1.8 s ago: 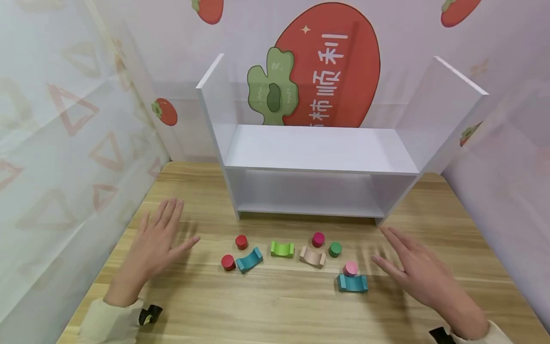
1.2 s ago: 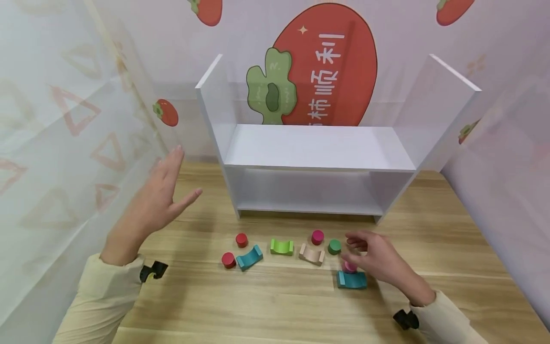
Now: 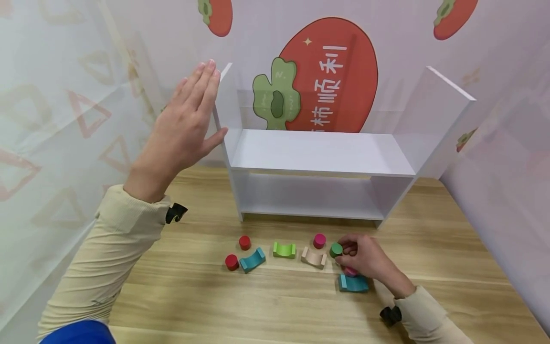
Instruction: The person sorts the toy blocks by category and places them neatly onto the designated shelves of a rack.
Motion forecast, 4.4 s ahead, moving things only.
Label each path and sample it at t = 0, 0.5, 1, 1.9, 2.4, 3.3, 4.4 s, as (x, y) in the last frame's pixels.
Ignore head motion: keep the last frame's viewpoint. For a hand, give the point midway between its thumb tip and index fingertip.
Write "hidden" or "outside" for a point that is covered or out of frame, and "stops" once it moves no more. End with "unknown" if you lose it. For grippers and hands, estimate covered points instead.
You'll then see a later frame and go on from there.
green cylinder block: (336, 250) (336, 251) (335, 243) (306, 205) (271, 172) (250, 156) (251, 158)
right hand: (337, 255) (336, 256) (335, 250) (305, 213) (270, 178) (250, 162) (296, 184)

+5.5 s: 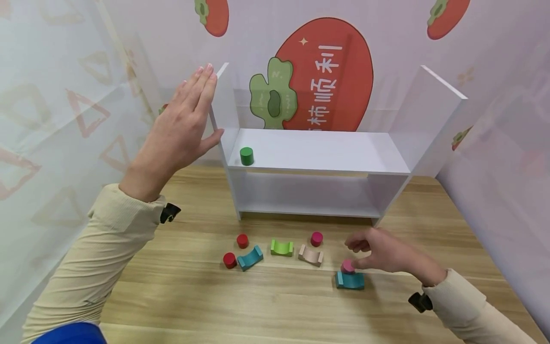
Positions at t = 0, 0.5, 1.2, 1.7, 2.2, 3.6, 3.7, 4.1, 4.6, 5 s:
light pink cylinder block: (347, 267) (348, 266) (346, 264) (343, 259) (337, 245) (284, 161) (280, 159) stops
right hand: (349, 258) (351, 270) (346, 268) (343, 265) (337, 252) (282, 168) (279, 165) (277, 161) (275, 161) (284, 157)

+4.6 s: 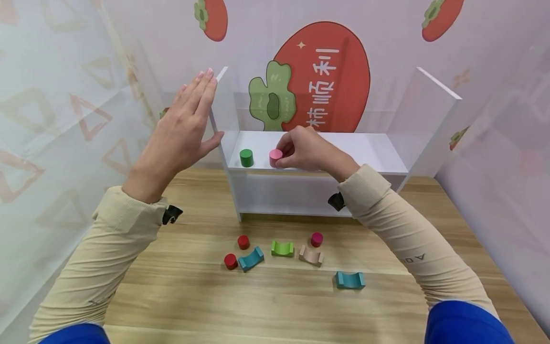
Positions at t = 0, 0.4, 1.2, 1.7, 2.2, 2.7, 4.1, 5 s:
magenta cylinder block: (317, 239) (317, 239) (317, 239) (317, 239) (317, 239) (316, 238) (319, 236) (321, 189)
right hand: (275, 162) (283, 158) (311, 197) (323, 226) (325, 240) (319, 242) (321, 241) (325, 194)

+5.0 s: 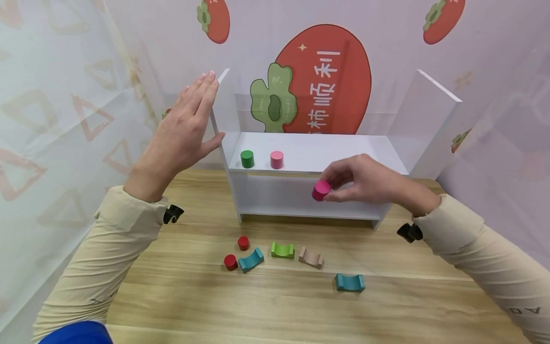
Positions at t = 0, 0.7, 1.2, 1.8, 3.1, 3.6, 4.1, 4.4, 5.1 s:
magenta cylinder block: (321, 190) (312, 161) stops
red cylinder block: (243, 243) (243, 243) (243, 243) (243, 243) (243, 243) (243, 243) (242, 243) (241, 244) (268, 233)
right hand: (325, 195) (313, 163) (312, 163) (308, 152) (247, 231) (245, 244) (241, 247) (240, 247) (268, 237)

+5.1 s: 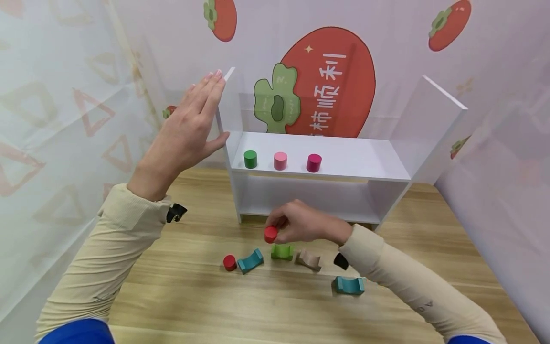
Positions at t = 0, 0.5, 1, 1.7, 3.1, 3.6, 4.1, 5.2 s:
red cylinder block: (271, 234) (315, 213) (348, 179) (349, 164) hidden (347, 164) stops
right hand: (270, 238) (316, 215) (350, 183) (352, 169) (307, 194) (264, 236) (237, 258) (227, 265)

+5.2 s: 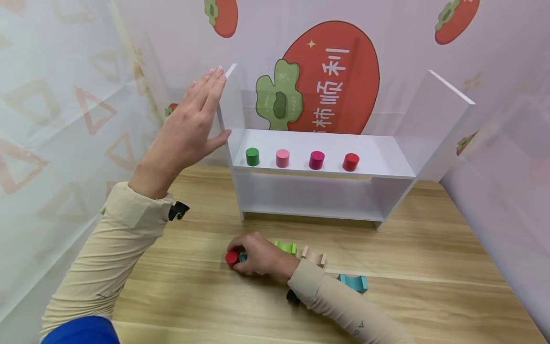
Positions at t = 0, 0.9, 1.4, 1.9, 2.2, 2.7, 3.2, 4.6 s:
red cylinder block: (232, 258) (284, 218) (339, 195) (383, 168) (382, 165) stops
right hand: (230, 263) (281, 223) (339, 199) (382, 174) (381, 169) (384, 165) (380, 175) (316, 261)

